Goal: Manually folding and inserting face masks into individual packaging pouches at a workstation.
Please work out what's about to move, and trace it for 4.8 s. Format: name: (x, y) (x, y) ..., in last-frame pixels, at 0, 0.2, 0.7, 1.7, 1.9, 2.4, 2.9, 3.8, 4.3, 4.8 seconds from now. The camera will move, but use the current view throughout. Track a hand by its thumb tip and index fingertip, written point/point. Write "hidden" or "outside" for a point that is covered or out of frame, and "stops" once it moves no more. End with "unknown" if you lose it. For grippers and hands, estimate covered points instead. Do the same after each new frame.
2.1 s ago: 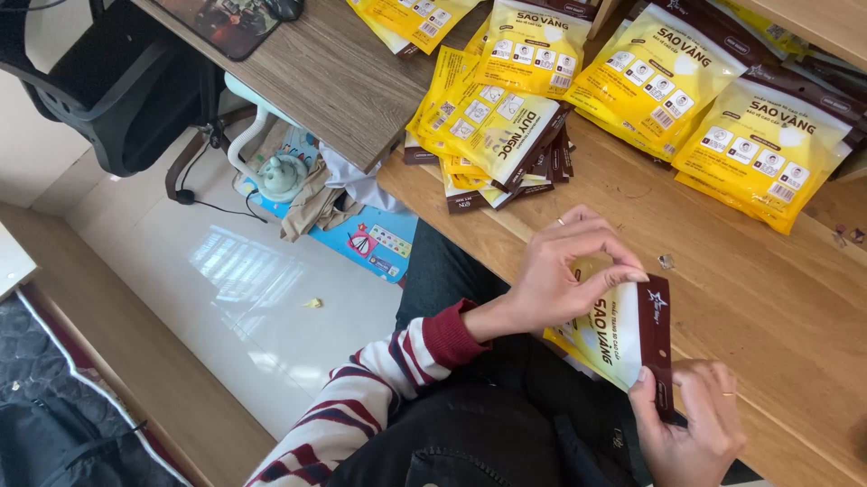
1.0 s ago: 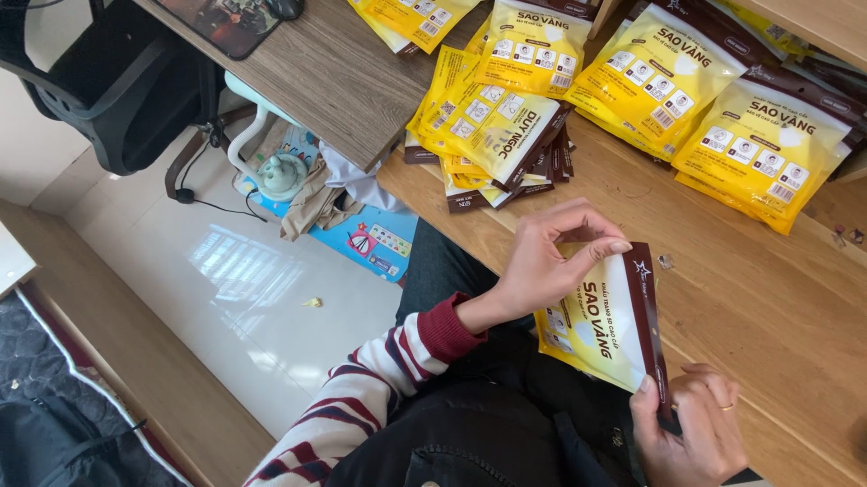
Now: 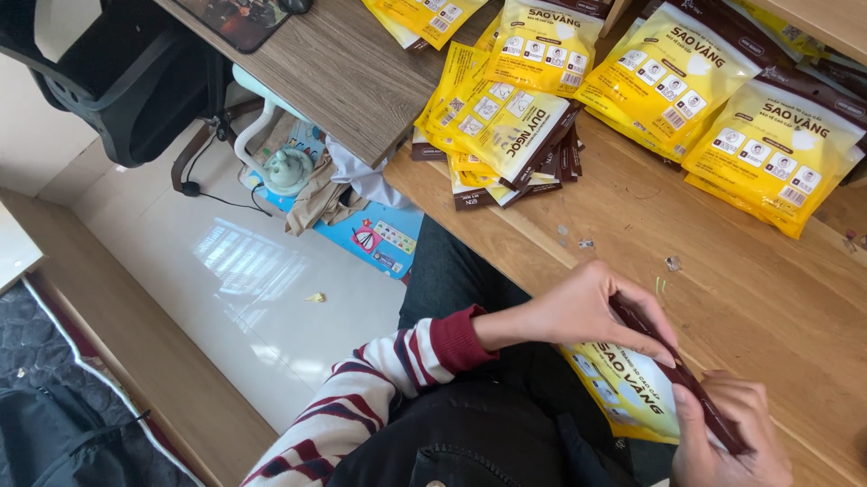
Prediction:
yellow Sao Vang mask pouch: (637, 381) (634, 376) (631, 361) (775, 142) (785, 157) (777, 161) stops
left hand: (668, 364)/(673, 346) (658, 354)/(678, 335) (644, 293)/(664, 288) (709, 120)/(805, 93) (786, 168)/(833, 132) (802, 170)/(814, 128) (807, 205)/(830, 157) (650, 274)/(662, 257) (644, 273)/(659, 255) (641, 270)/(665, 257)
right hand: (679, 381)/(688, 394) (686, 377)/(692, 390) (714, 385)/(726, 387) (746, 354)/(735, 339) (745, 355)/(732, 340) (752, 359)/(737, 344) outside (791, 381)/(853, 367) (809, 367)/(835, 362) outside

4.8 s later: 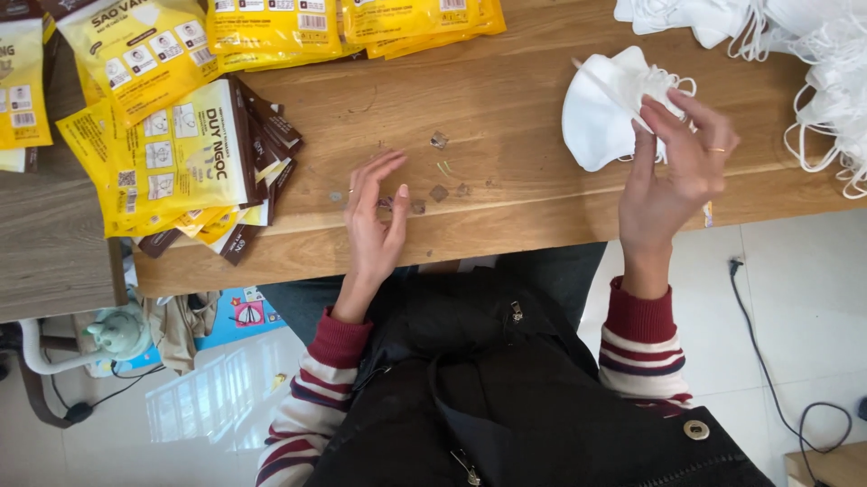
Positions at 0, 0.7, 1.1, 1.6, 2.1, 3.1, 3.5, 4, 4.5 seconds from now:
white folded face mask: (626, 97) (434, 211) (423, 199) (420, 193) (417, 194) (419, 197) (422, 197) (407, 163) hidden
white folded face mask: hidden hidden hidden hidden hidden (614, 104) (631, 125) (430, 204) (430, 202)
left hand: (403, 184)/(406, 157) (422, 185)/(438, 183) (378, 163)/(431, 166) (375, 165)/(431, 148) (375, 157)/(422, 150) (377, 158)/(423, 151) (380, 170)/(434, 157) (390, 167)/(428, 169) (400, 175)/(438, 176)
right hand: (635, 113)/(637, 107) (443, 172)/(449, 170) (424, 192)/(445, 131) (545, 138)/(566, 110) (568, 137)/(597, 106) (639, 134)/(635, 110) (668, 148)/(652, 180) (445, 180)/(444, 184) (439, 178)/(444, 171)

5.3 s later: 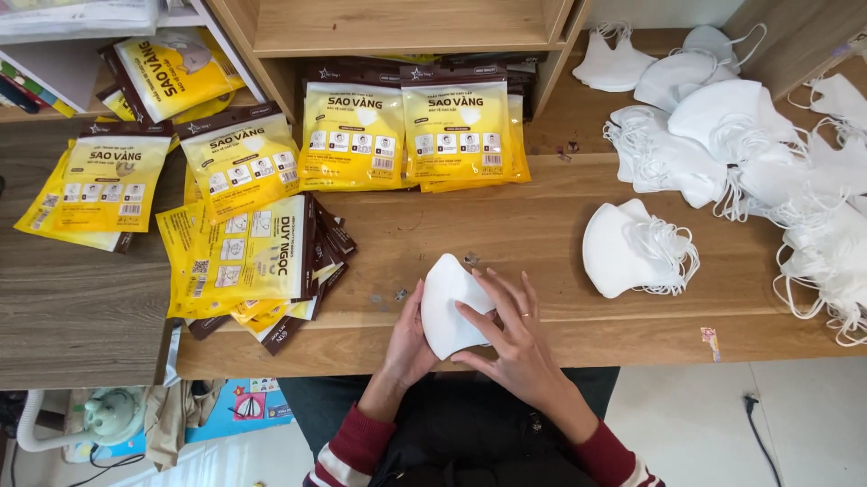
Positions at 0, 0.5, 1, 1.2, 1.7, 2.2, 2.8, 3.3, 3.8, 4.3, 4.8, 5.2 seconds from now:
white folded face mask: (454, 307) (454, 301) (454, 297) (454, 297) (454, 295) (455, 297) (454, 294) (454, 295) (455, 294) (458, 296) (460, 299) (451, 268)
white folded face mask: hidden hidden hidden hidden hidden hidden hidden (609, 242) (608, 243) (608, 241) (579, 303) (460, 313)
right hand: (449, 357)/(457, 304) (452, 340)/(460, 303) (449, 338)/(457, 300) (450, 340)/(458, 303) (465, 342)/(483, 289) (590, 264)/(617, 245) (594, 268)/(613, 243) (608, 276)/(618, 241) (624, 264)/(633, 240) (638, 284)/(626, 251) (621, 292)/(618, 297) (474, 289)/(479, 292)

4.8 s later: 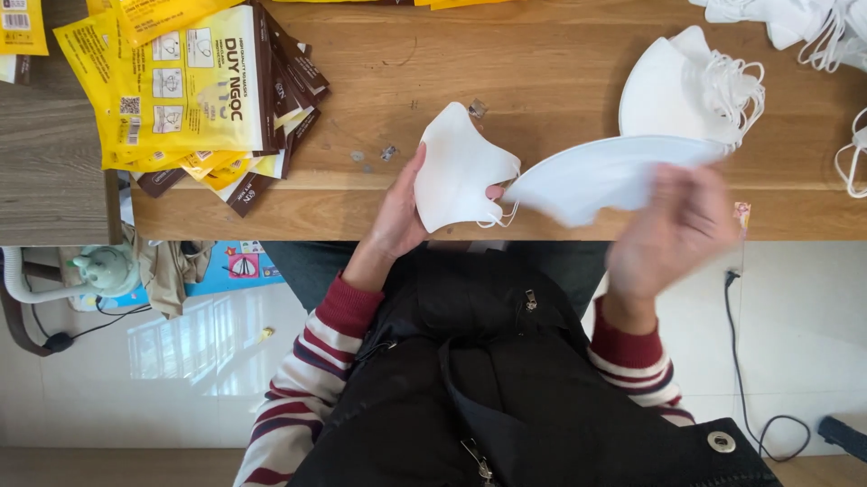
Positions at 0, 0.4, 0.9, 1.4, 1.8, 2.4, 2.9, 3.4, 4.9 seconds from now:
white folded face mask: (459, 168) (451, 127) hidden hidden hidden hidden hidden hidden hidden
white folded face mask: (610, 176) (459, 184) (461, 177) (460, 178) (452, 170) (452, 169) (453, 165) (447, 159) (465, 156)
left hand: (421, 145)/(471, 145) (427, 141)/(468, 148) (435, 148)/(463, 146) (436, 150)/(462, 147) (418, 147)/(461, 137) (419, 145)/(460, 138) (439, 157)/(462, 134) (427, 140)/(447, 138) (441, 147)/(467, 137)
right hand: (670, 164)/(663, 170) (478, 154)/(483, 158) (474, 149)/(481, 154) (477, 150)/(493, 134) (431, 235)/(447, 142) (437, 231)/(445, 146) (479, 183)/(516, 116) (533, 173)/(529, 141) unknown

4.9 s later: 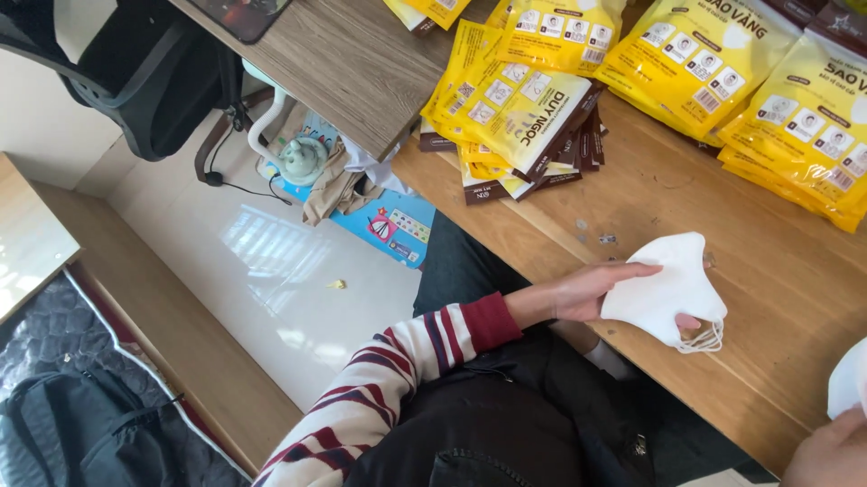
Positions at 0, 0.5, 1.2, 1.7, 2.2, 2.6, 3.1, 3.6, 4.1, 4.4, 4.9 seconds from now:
white folded face mask: hidden hidden (695, 335) (661, 311) (656, 311) (654, 295) (653, 295) (651, 292) (650, 292) (651, 294) (660, 290)
left hand: (658, 269)/(674, 275) (664, 259)/(675, 274) (659, 257)/(687, 285) (665, 266)/(685, 297) (662, 268)/(683, 293) (655, 249)/(680, 280) (655, 250)/(680, 283) (652, 247)/(681, 280) (650, 245)/(677, 282) (661, 264)/(680, 288) (659, 270)/(680, 282)

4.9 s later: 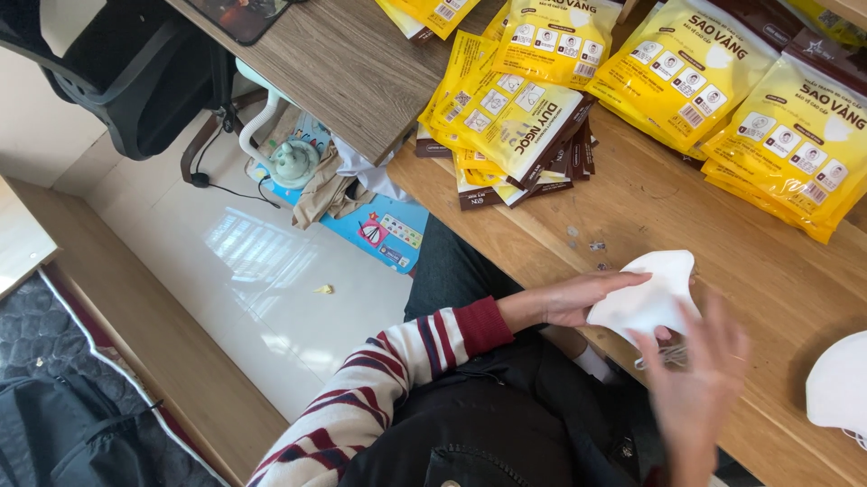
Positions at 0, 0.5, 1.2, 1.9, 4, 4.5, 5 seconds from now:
white folded face mask: (649, 296) (654, 302) (655, 302) (656, 302) (656, 301) (680, 288) (689, 286)
white folded face mask: hidden hidden (846, 362) (841, 369) (841, 367) (666, 334) (659, 328)
left hand: (649, 277)/(668, 289) (651, 277)/(667, 289) (651, 278)/(666, 289) (653, 278)/(666, 291) (657, 276)/(665, 290) (658, 278)/(679, 305) (660, 282)/(681, 311)
right hand: (639, 331)/(679, 301) (795, 371)/(865, 373) (837, 379)/(853, 367) (829, 423)/(860, 370) outside (714, 331)/(713, 335) (706, 319)/(711, 323)

